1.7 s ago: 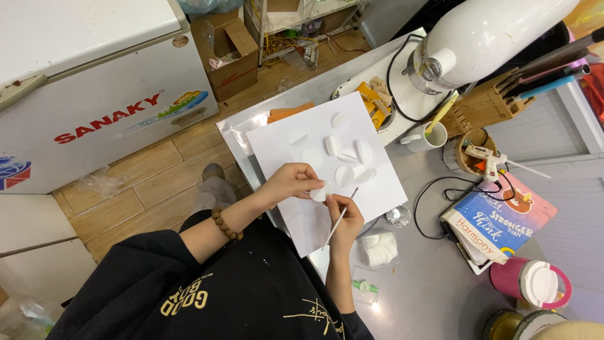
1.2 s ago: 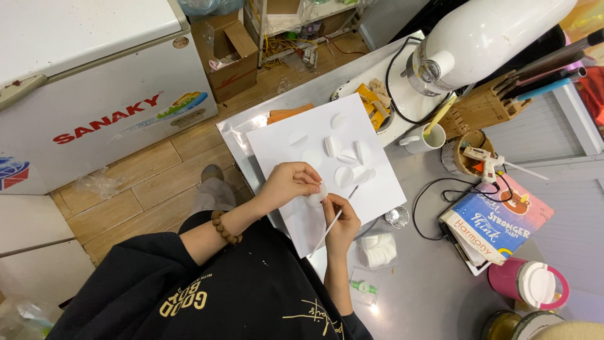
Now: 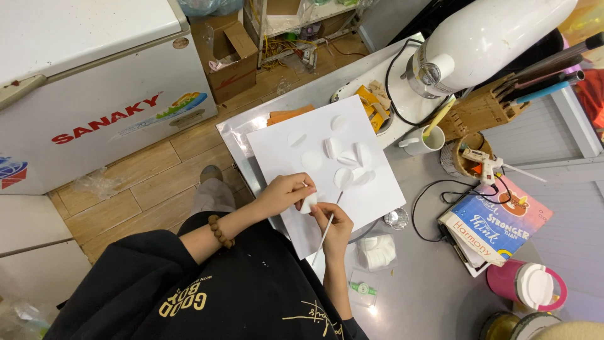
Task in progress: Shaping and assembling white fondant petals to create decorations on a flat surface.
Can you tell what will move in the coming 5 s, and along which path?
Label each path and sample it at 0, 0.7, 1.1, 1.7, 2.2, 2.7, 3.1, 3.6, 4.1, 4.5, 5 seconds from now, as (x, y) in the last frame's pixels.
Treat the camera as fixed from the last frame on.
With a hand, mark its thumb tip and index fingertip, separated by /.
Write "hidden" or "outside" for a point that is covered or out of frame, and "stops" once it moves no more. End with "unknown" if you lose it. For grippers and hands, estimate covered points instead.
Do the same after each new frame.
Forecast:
thin white paintbrush: (327, 228) (362, 228) (352, 226) (352, 211) (363, 162) (365, 206) (352, 215) (360, 201) (356, 200) (353, 190) (336, 208)
folded white fondant petal: (309, 202) (348, 204) (338, 202) (346, 186) hidden hidden hidden hidden hidden hidden hidden
white fondant petal bud: hidden hidden hidden hidden (318, 183) (328, 182) (328, 177) (324, 173) (328, 180) (322, 172) (324, 171)
left hand: (311, 190)/(313, 192) (330, 178)/(329, 169) (323, 210)/(325, 182) (309, 218)/(317, 196) (307, 205)/(311, 190) (322, 182)/(323, 171) (317, 174)/(320, 173) (314, 173)/(316, 165) (320, 180)/(321, 173) (315, 172)/(317, 158) (315, 170)/(322, 155)
right hand: (311, 207)/(315, 205) (351, 208)/(355, 209) (339, 206)/(343, 206) (341, 195)/(343, 194) (354, 164)/(358, 166) (333, 194)/(344, 204) (334, 189)/(347, 199) (342, 184)/(354, 194) (335, 189)/(346, 195) (339, 180)/(349, 181) (325, 191)/(331, 176)

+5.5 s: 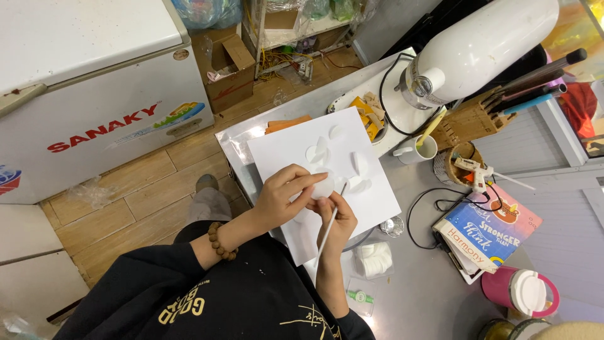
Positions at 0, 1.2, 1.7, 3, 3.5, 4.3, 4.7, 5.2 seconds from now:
thin white paintbrush: (329, 227) (331, 220) (336, 220) (346, 227) (348, 237) (338, 234) (332, 239) (343, 223)
white fondant petal bud: (323, 186) (316, 198) (320, 194) (330, 209) (324, 202) (326, 211) (328, 205) (326, 203)
left hand: (312, 186)/(325, 175) (320, 199)/(323, 177) (318, 192)/(317, 183) (317, 211)/(325, 200) (313, 200)/(320, 193) (316, 212)/(325, 201) (316, 215)/(324, 200) (317, 206)/(325, 194)
right hand: (322, 198)/(326, 189) (316, 200)/(332, 187) (318, 203)/(325, 202) (325, 203)/(328, 207) (324, 217)/(338, 208) (319, 209)/(324, 211) (311, 215)/(318, 213) (319, 210)/(332, 197)

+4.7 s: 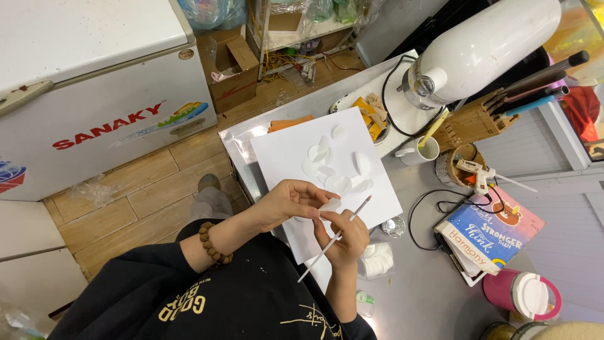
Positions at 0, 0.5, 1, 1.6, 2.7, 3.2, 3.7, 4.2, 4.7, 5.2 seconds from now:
thin white paintbrush: (334, 239) (345, 224) (420, 239) (435, 251) (368, 252) (420, 237) (413, 238) (373, 276) (398, 267) (386, 251)
white fondant petal bud: (329, 206) (328, 204) (319, 195) (319, 197) (327, 205) (301, 197) (302, 197) (316, 211) (324, 218) (327, 221)
left hand: (318, 215)/(326, 201) (318, 206)/(327, 195) (310, 192)/(316, 186) (310, 194)/(318, 189) (317, 204)/(325, 194) (295, 215)/(300, 179) (294, 213)/(300, 180) (304, 219)/(324, 199) (309, 222)/(333, 200) (312, 230)/(337, 204)
right hand: (312, 216)/(320, 213) (321, 211)/(333, 198) (415, 225)/(408, 231) (433, 229)/(424, 231) (349, 230)/(345, 224) (416, 224)/(407, 231) (412, 225)/(406, 232) (350, 264)/(342, 253) (379, 251)/(357, 235) (363, 233)/(345, 223)

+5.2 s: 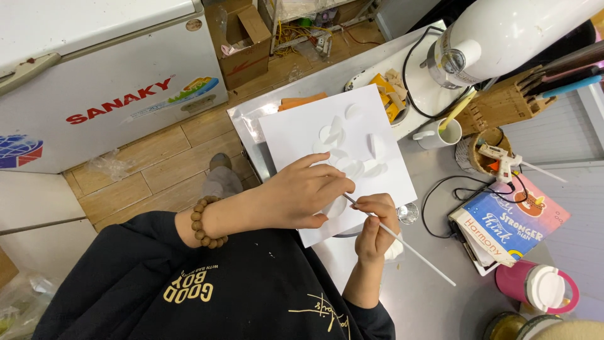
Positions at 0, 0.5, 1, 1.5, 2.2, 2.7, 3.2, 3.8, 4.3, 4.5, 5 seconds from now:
thin white paintbrush: (399, 240) (393, 241) (463, 241) (426, 218) (400, 250) (388, 243) (399, 236) (376, 233) (369, 235) (362, 233) (359, 236)
white fondant petal bud: (337, 205) (337, 205) (329, 202) (320, 201) (332, 202) (335, 201) (334, 206) (339, 206) (350, 203) (347, 203) (337, 205)
left hand: (321, 214)/(348, 187) (320, 214)/(348, 186) (314, 211)/(339, 184) (307, 213)/(327, 185) (317, 212)/(341, 185) (319, 211)/(345, 185) (320, 215)/(344, 190) (328, 218)/(341, 188) (320, 198)/(313, 187) (314, 187)/(304, 186) (321, 189)/(318, 190)
right hand: (375, 219)/(356, 208) (368, 222)/(349, 213) (446, 216)/(421, 210) (413, 210)/(411, 215) (382, 239)/(358, 222) (366, 230)/(345, 215) (375, 220)/(352, 205) (349, 206)/(348, 211) (358, 207)/(356, 209) (355, 206)/(351, 208) (342, 210)/(342, 214)

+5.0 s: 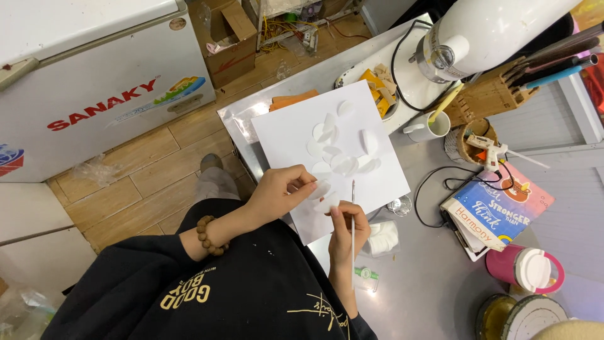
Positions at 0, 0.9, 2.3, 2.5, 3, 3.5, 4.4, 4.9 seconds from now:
thin white paintbrush: (353, 232) (346, 231) (342, 223) (339, 224) (342, 220) (347, 223) (342, 232) (346, 228)
white fondant petal bud: (329, 203) (325, 193) (322, 186) (319, 184) (314, 187) (315, 200) (307, 198) (311, 196)
left hand: (313, 188)/(310, 189) (319, 191)/(313, 195) (315, 193)/(317, 178) (317, 188)/(322, 169) (315, 214)/(325, 175) (311, 224)/(324, 187) (312, 219)/(322, 190) (305, 229)/(317, 180)
right hand: (335, 208)/(335, 212) (327, 196)/(329, 200) (322, 195)/(318, 195) (320, 192)/(314, 193) (319, 192)/(318, 195) (323, 205)/(313, 188) (316, 200)/(310, 187) (328, 203)/(310, 187)

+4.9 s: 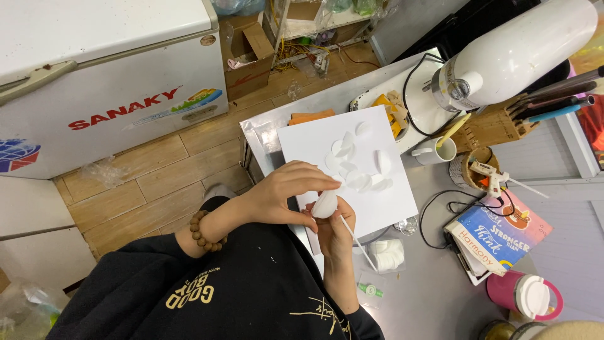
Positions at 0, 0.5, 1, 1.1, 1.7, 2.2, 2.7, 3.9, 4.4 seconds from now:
thin white paintbrush: (354, 237) (332, 244) (328, 252) (340, 250) (344, 232) (338, 226) (358, 223) (370, 198) (384, 213)
white fondant petal bud: (325, 204) (301, 208) (297, 215) (306, 215) (303, 200) (298, 208) (340, 197) (371, 180) (363, 184)
left hand: (321, 234)/(336, 187) (287, 237)/(311, 193) (285, 244)/(303, 202) (294, 243)/(310, 201) (298, 230)/(302, 191) (298, 238)/(309, 202) (339, 213)/(360, 186) (177, 245)/(165, 251) (300, 195)/(303, 188)
right hand: (338, 212)/(321, 196) (310, 218)/(302, 194) (304, 223)/(300, 197) (320, 220)/(307, 197) (310, 209)/(306, 179) (313, 208)/(304, 183) (350, 201)/(336, 185) (359, 184)/(368, 190) (374, 191)/(374, 194)

